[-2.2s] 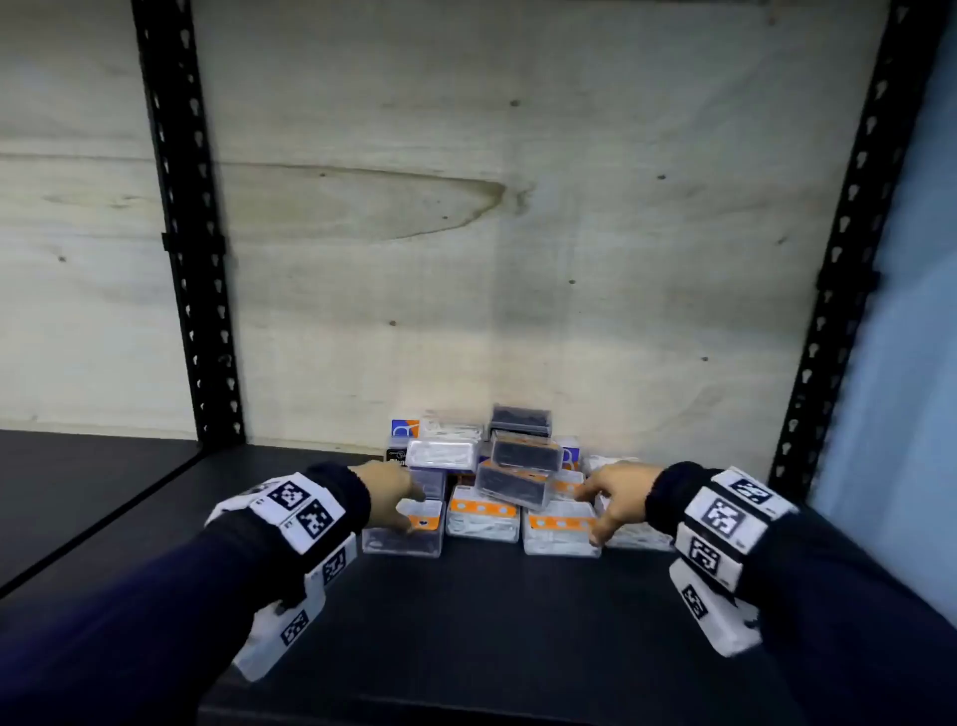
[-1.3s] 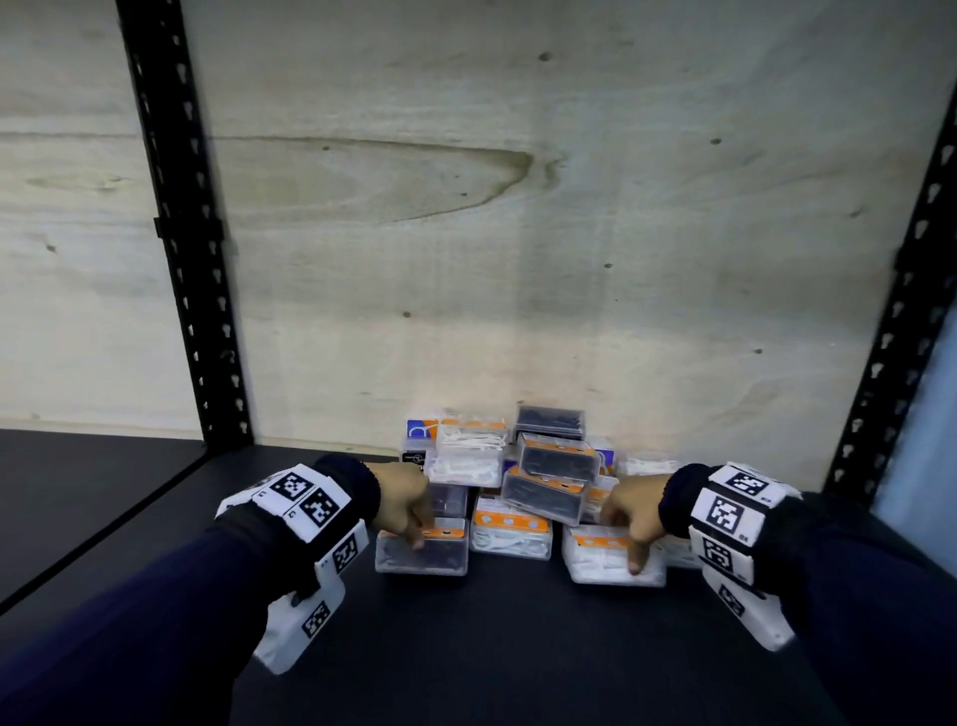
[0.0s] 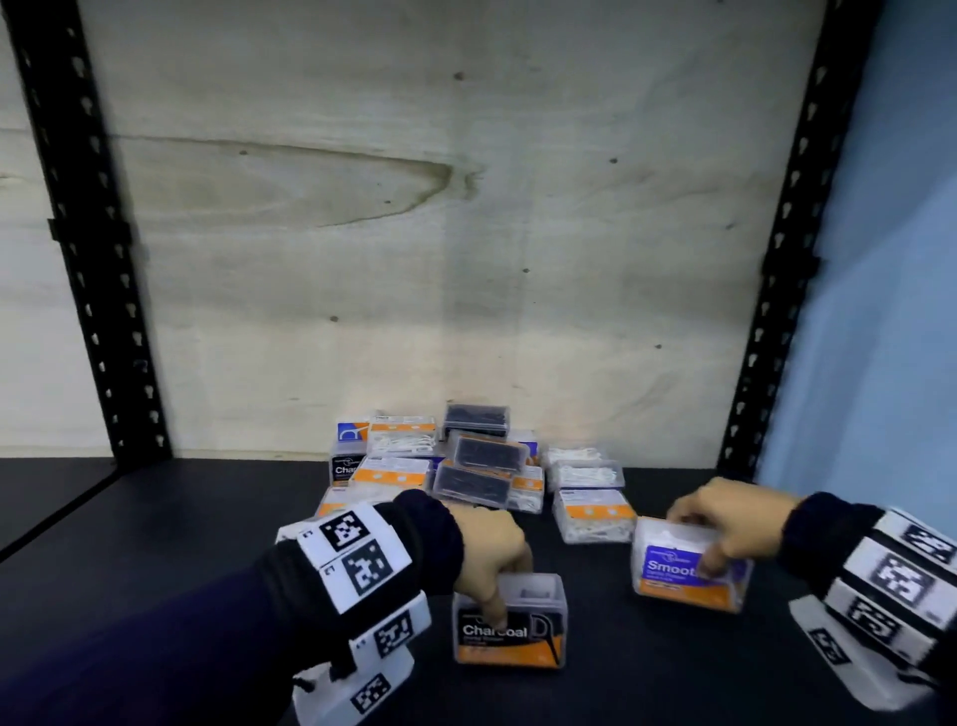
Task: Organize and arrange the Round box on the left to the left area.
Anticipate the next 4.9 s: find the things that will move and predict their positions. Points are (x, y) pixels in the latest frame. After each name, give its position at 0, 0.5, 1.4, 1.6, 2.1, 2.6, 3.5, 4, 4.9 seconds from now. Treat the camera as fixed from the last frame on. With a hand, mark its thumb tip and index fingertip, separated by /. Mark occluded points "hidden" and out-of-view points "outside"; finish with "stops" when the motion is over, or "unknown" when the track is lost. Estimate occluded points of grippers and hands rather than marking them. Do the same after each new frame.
black Charcoal floss box: (510, 621) (592, 630) (593, 619) stops
purple Smooth floss box: (689, 564) (787, 589) hidden hidden hidden (776, 583) stops
black Charcoal floss box: (487, 454) (487, 454) (491, 454) (490, 454) (498, 437) (616, 527) (647, 597) stops
blue Round floss box: (392, 476) (392, 476) (392, 476) (406, 477) (408, 468) (447, 485) (587, 468) (688, 465) (433, 492)
left hand: (507, 618)/(514, 578) (589, 623)/(598, 576) (386, 493)/(408, 449) (373, 503)/(396, 455) (383, 502)/(390, 460) (431, 482)/(428, 447) (549, 453)/(554, 420) (644, 447)/(651, 418) (401, 466)/(410, 431)
right hand: (698, 569)/(669, 534) (803, 598)/(776, 558) (520, 479)/(503, 441) (520, 482)/(498, 438) (519, 453)/(510, 426) (639, 528)/(620, 492) (764, 678)/(721, 611) (747, 680)/(712, 606) (360, 667)/(368, 626)

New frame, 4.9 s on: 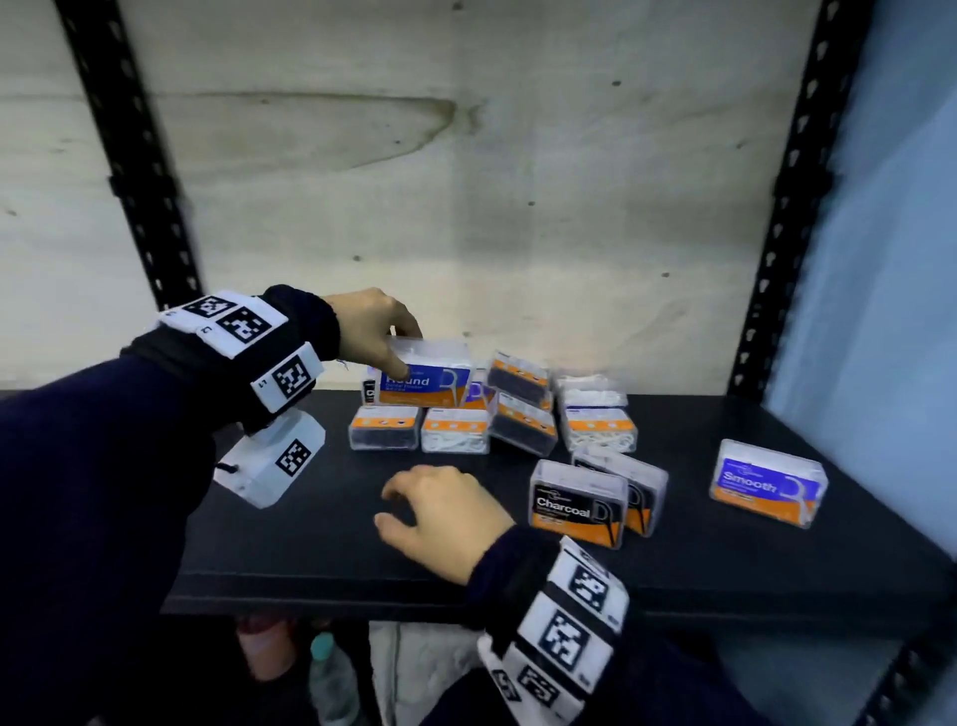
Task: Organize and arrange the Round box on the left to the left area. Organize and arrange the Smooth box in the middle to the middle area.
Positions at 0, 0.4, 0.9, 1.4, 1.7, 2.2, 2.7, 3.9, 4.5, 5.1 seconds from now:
blue Round floss box: (423, 374) (277, 435) (245, 473) stops
blue Round floss box: (418, 363) (418, 363) (418, 363) (418, 363) (417, 365) (432, 371) (426, 351) (284, 464) (279, 492) (279, 492)
black Charcoal floss box: (523, 424) (523, 424) (523, 424) (523, 424) (523, 424) (526, 432) (528, 431) (515, 478) (522, 482) (522, 482)
left hand: (406, 371)/(415, 345) (251, 448)/(252, 410) (221, 478)/(229, 443) (317, 366)/(329, 340) (387, 364)/(399, 341) (414, 381)/(428, 345) (426, 356)/(418, 338) (275, 454)/(293, 426) (293, 388)/(315, 384) (351, 356)/(362, 345)
right hand: (374, 512)/(382, 491) (282, 561)/(328, 498) (281, 568)/(326, 504) (450, 403)/(447, 371) (531, 420)/(529, 388) (531, 428)/(518, 403) (532, 425)/(524, 403) (502, 448)/(482, 428) (525, 368)/(515, 349) (513, 387)/(507, 354)

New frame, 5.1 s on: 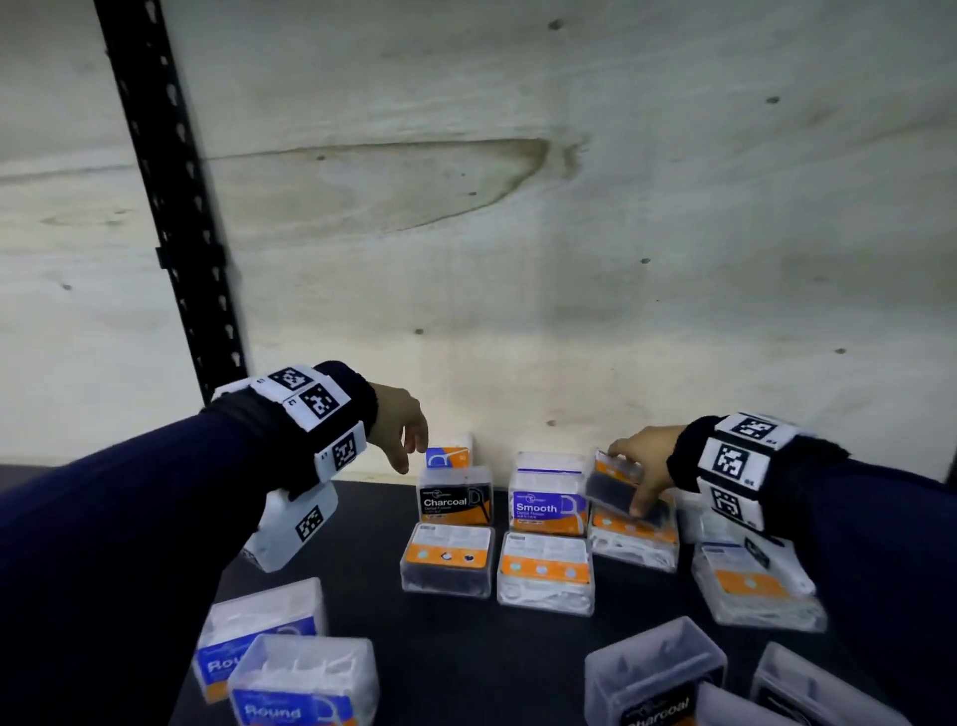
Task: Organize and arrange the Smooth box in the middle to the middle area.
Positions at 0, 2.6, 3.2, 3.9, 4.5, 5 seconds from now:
black Charcoal floss box: (625, 488) (685, 612) stops
blue Round floss box: (447, 452) (447, 452) (447, 452) (444, 464) (256, 516) (195, 615)
purple Smooth floss box: (547, 506) (547, 506) (547, 499) (549, 506) (534, 505) (552, 538)
left hand: (413, 462)/(427, 441) (505, 548)/(488, 516) (433, 438)/(441, 402) (439, 462)/(444, 427) (274, 508)/(307, 469) (219, 590)/(269, 546)
right hand: (628, 508)/(613, 454) (637, 534)/(604, 503) (548, 495)/(528, 458) (548, 504)/(529, 467) (535, 502)/(511, 459) (559, 534)/(521, 487)

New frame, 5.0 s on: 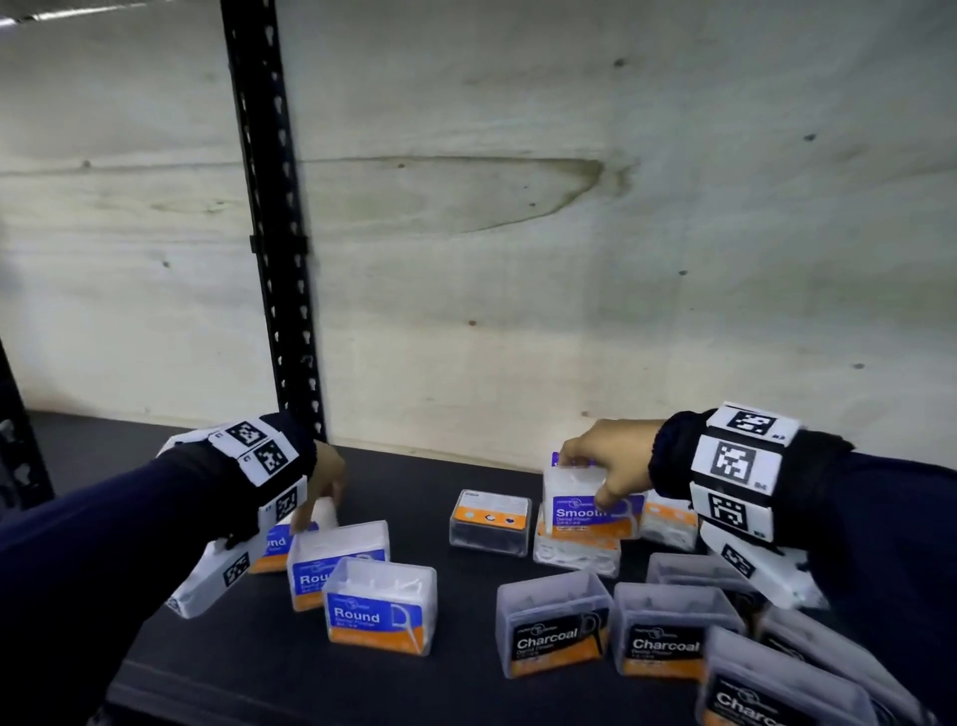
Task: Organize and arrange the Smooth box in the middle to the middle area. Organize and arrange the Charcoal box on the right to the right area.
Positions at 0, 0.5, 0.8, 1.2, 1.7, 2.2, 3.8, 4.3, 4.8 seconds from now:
purple Smooth floss box: (588, 504) (706, 501) outside outside outside outside hidden hidden hidden
blue Round floss box: (764, 562) (764, 562) (764, 562) (764, 562) (764, 562) (764, 562) (753, 562) (775, 545) (777, 542)
left hand: (301, 525)/(336, 497) (491, 542)/(501, 521) outside outside outside outside (495, 509)/(506, 477) unknown
right hand: (595, 500)/(562, 461) (699, 490)/(655, 441) outside/(892, 489) outside outside outside (789, 591)/(753, 530) (776, 516)/(783, 517) (756, 528)/(769, 527)

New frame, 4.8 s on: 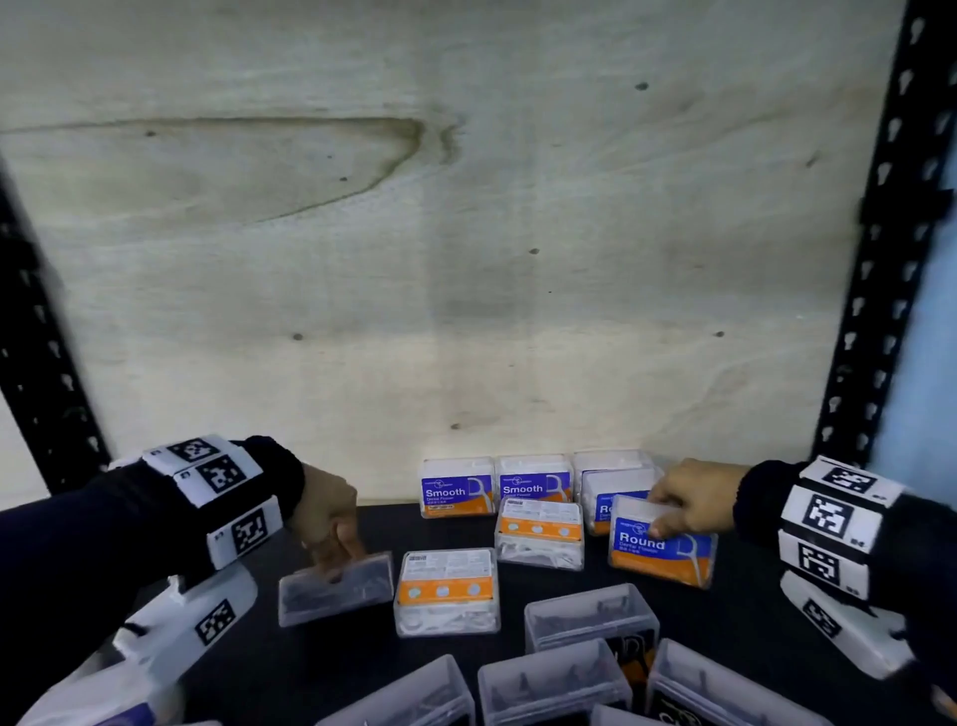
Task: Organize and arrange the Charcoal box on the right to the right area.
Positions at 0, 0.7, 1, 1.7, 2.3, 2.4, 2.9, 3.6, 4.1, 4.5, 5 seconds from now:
black Charcoal floss box: (336, 590) (335, 569) (354, 638) (376, 649) stops
blue Round floss box: (662, 542) (689, 556) (722, 546) (613, 572) (246, 582) (235, 580) (217, 606) (197, 660) stops
left hand: (332, 563)/(341, 555) (324, 566)/(353, 511) (347, 627)/(386, 558) (283, 617)/(314, 578) outside outside outside outside (188, 525)/(193, 521) (409, 421)/(415, 397) (453, 472)/(433, 460)
right hand: (641, 531)/(654, 523) (689, 559)/(674, 531) (721, 554)/(690, 499) (611, 592)/(567, 504) (228, 574)/(262, 541) (214, 578)/(253, 543) (220, 626)/(224, 590) (184, 519)/(199, 483) (572, 413)/(551, 386) (622, 490)/(602, 446) (622, 492)/(612, 469)

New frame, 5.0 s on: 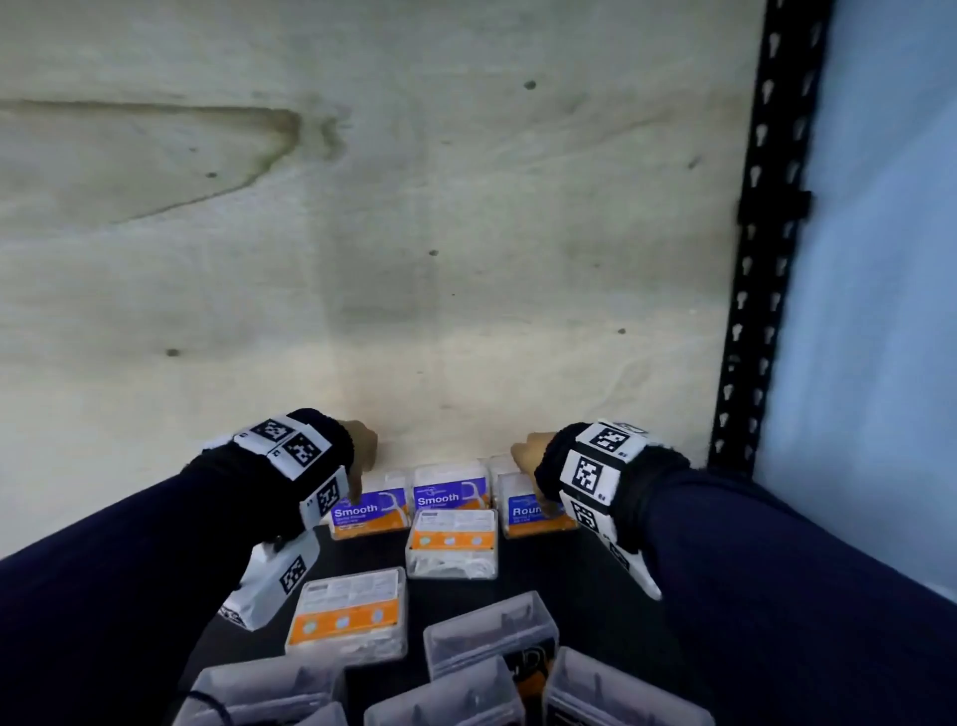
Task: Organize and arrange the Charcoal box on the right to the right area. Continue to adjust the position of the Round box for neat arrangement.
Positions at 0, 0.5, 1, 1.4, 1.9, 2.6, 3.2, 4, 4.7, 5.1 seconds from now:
blue Round floss box: (534, 507) (537, 517) (797, 416) outside outside (843, 617) outside (16, 685) (30, 702) (30, 702)
purple Smooth floss box: (368, 507) (353, 515) (445, 488) outside outside outside hidden hidden hidden hidden
left hand: (363, 490)/(341, 478) (352, 507)/(341, 470) (442, 474)/(395, 441) (833, 670)/(751, 590) (894, 708)/(831, 636) outside outside outside outside (76, 639)/(107, 621)
right hand: (537, 494)/(530, 470) (541, 497)/(539, 482) (783, 393)/(777, 368) outside outside (810, 571)/(758, 502) (128, 716)/(173, 614) (72, 645)/(56, 618) (265, 446)/(253, 422) (510, 432)/(491, 404)

